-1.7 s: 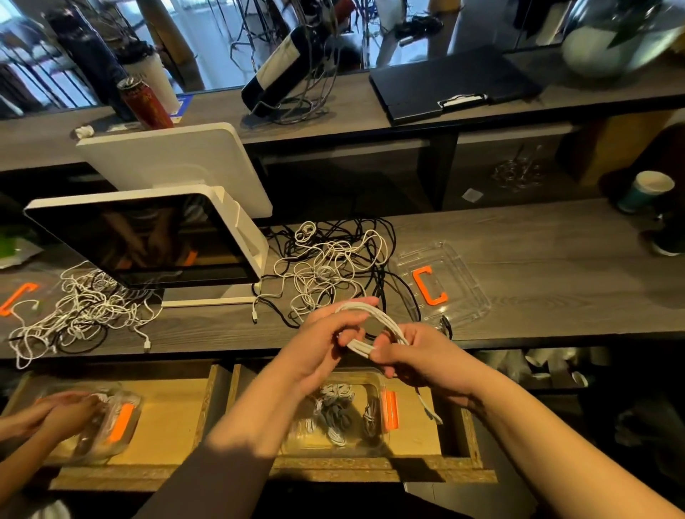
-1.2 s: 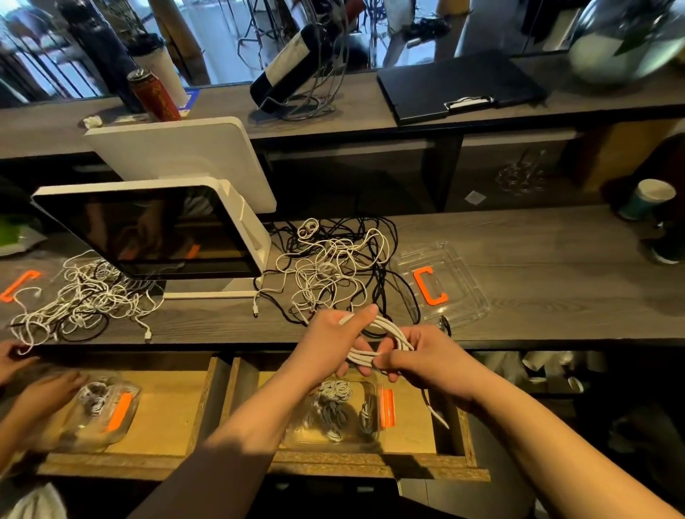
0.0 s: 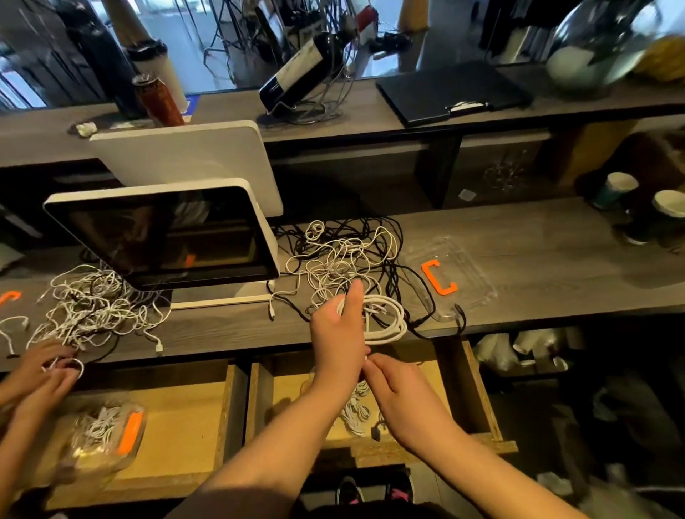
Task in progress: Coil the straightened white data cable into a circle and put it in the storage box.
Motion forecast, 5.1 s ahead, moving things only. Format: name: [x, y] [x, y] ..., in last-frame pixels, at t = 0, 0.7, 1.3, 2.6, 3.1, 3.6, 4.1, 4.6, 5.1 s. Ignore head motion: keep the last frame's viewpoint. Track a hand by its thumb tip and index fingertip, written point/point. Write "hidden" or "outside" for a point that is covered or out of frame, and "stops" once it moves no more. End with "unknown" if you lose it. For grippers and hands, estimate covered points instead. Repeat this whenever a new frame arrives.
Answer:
white data cable: [377, 319] [371, 346] [383, 346] [376, 345] [380, 334] [380, 306] [383, 321] [389, 313] [375, 316]
left hand: [355, 281]/[361, 318] [372, 312]/[355, 347] [376, 317]/[378, 346] [384, 312]/[362, 337] [387, 302]/[381, 343] [370, 279]/[368, 309] [373, 285]/[361, 319] [379, 301]/[391, 308] [376, 315]/[379, 301]
right hand: [361, 362]/[359, 387] [367, 343]/[384, 347] [383, 329]/[381, 340] [370, 321]/[372, 325] [385, 318]/[386, 338] [373, 354]/[361, 331] [369, 349]/[359, 329] [378, 329]/[384, 311] [394, 341]/[386, 308]

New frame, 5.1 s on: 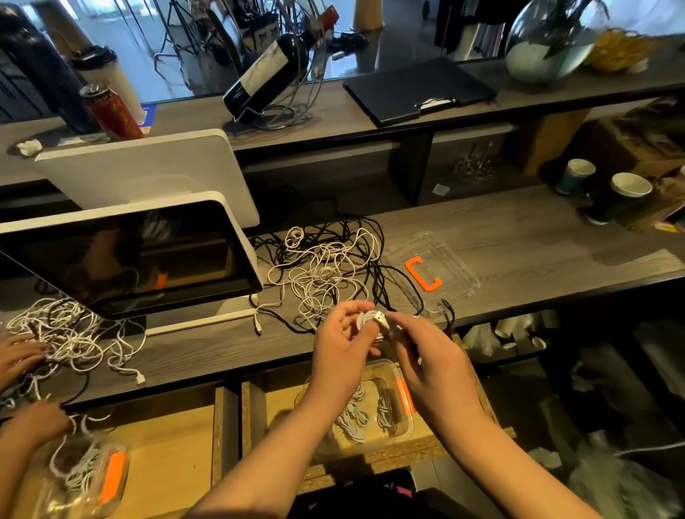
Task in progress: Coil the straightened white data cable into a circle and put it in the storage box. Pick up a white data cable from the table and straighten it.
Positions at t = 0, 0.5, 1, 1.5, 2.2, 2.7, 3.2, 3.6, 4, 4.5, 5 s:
white data cable: [374, 324] [372, 326] [374, 338] [378, 336] [385, 342] [383, 346] [378, 340] [384, 344] [381, 363] [356, 386] hidden
left hand: [374, 323]/[376, 308] [374, 329]/[377, 301] [377, 334]/[387, 311] [374, 336]/[385, 312] [373, 335]/[388, 342] [367, 335]/[373, 336] [347, 317]/[347, 315] [378, 342]/[379, 328] [366, 363]/[363, 358] [350, 395]/[343, 392] [336, 328]/[332, 325]
right hand: [395, 348]/[384, 315] [398, 355]/[381, 324] [382, 344]/[382, 338] [384, 357]/[380, 333] [383, 353]/[379, 334] [375, 363]/[377, 339] [377, 351]/[378, 340] [381, 357]/[378, 335] [387, 363]/[391, 360] [367, 380]/[372, 368] [347, 325]/[348, 322]

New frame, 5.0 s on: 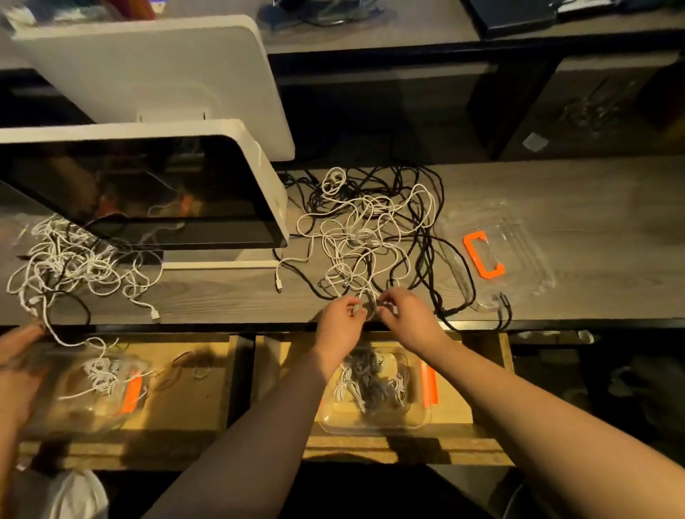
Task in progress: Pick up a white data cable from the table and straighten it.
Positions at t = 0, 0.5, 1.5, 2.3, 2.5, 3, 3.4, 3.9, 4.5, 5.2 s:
white data cable: [370, 300] [384, 291] [417, 214] [459, 218] [463, 223] [471, 209] [436, 236] [433, 202] [416, 210] [461, 183]
tangle of white cables: [362, 231] [362, 231] [358, 225] [387, 237] [385, 243] [369, 234] [368, 254] [366, 245] [358, 228] [360, 233]
left hand: [364, 308]/[361, 301] [362, 300]/[375, 296] [384, 219]/[394, 215] [432, 191]/[436, 229] [453, 203]/[461, 242] [374, 222]/[386, 260] [401, 161]/[388, 204] [386, 190]/[382, 233] [412, 115]/[378, 142] [359, 167]/[360, 202]
right hand: [379, 309]/[380, 305] [409, 298]/[399, 279] [430, 202]/[432, 211] [465, 241]/[463, 231] [455, 236]/[451, 234] [501, 214]/[485, 234] [441, 261]/[439, 243] [458, 185]/[443, 214] [442, 191]/[415, 211] [489, 187]/[474, 208]

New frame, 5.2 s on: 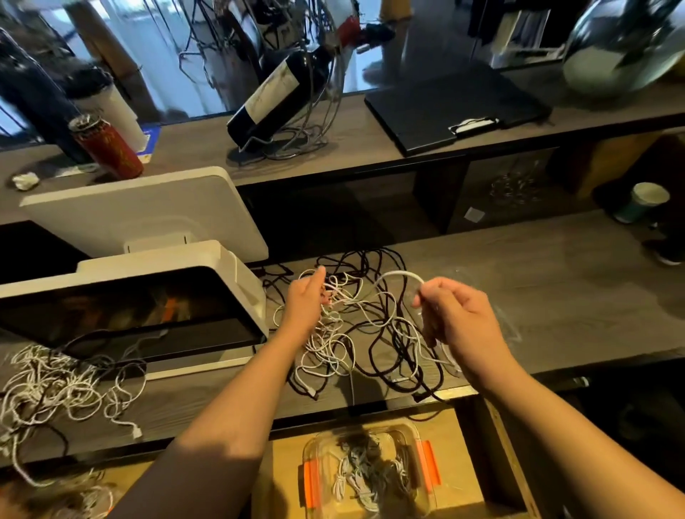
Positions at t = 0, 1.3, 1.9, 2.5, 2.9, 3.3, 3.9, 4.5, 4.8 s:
white data cable: [405, 276] [422, 265] [406, 286] [402, 314] [410, 334] [398, 353] [386, 350] [399, 365] [417, 377]
tangle of white cables: [332, 323] [340, 325] [337, 347] [336, 333] [335, 330] [332, 330] [325, 318] stops
left hand: [322, 268]/[326, 298] [328, 278]/[341, 310] [386, 257]/[383, 302] [346, 288]/[342, 324] [336, 287]/[328, 330] [338, 284]/[331, 332] [375, 333]/[381, 359] [385, 382]/[389, 345] [405, 379]/[408, 417]
right hand: [422, 283]/[412, 304] [448, 276]/[444, 301] [402, 297]/[404, 319] [434, 316]/[445, 352] [455, 349]/[458, 379] [439, 370]/[428, 355] [395, 344]/[387, 357] [418, 353]/[413, 377] [442, 337]/[433, 360]

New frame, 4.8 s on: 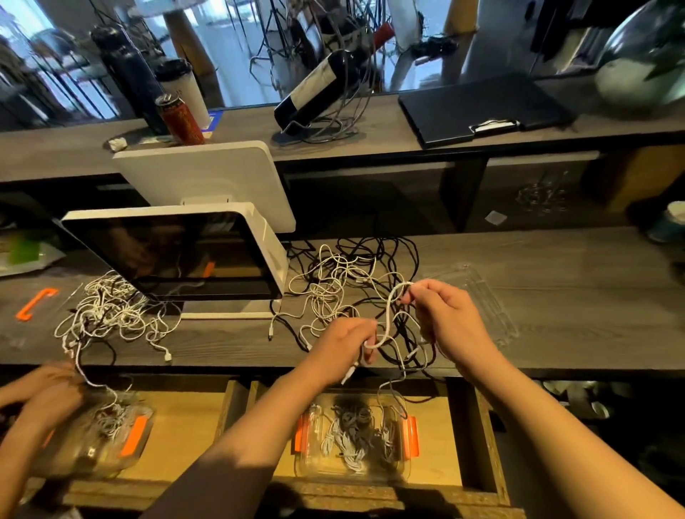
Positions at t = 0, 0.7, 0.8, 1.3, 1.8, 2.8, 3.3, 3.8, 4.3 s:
white data cable: [389, 316] [390, 346] [383, 337] [390, 339] [392, 334] [373, 375] [392, 362] [393, 356] [378, 342]
left hand: [379, 317]/[378, 350] [385, 318]/[384, 320] [382, 314]/[383, 316] [376, 309]/[355, 347] [383, 303]/[419, 310] [365, 291]/[391, 314] [383, 299]/[402, 370] [409, 348]/[411, 396] [363, 298]/[408, 303]
right hand: [414, 285]/[403, 302] [381, 327]/[371, 324] [378, 337]/[376, 351] [393, 340]/[391, 347] [396, 334]/[404, 366] [359, 414]/[354, 402] [384, 360]/[380, 369] [404, 341]/[412, 347] [402, 345]/[398, 368]

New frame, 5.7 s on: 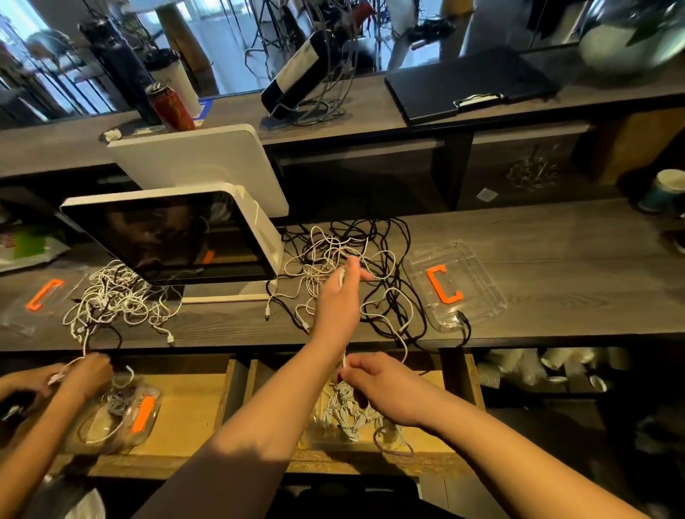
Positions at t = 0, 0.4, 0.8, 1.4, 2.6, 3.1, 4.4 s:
white data cable: [347, 353] [363, 345] [370, 355] [323, 316] [299, 317] [326, 320] [320, 305]
left hand: [351, 254]/[375, 277] [378, 288]/[395, 339] [392, 371]/[397, 386] [321, 283]/[352, 286] [287, 260]/[313, 270] [342, 284]/[359, 335] [307, 265]/[345, 263]
right hand: [340, 366]/[335, 385] [365, 338]/[371, 350] [366, 330]/[374, 328] [363, 309]/[359, 326] [293, 357]/[292, 371] [311, 327]/[311, 326] [338, 315]/[334, 338]

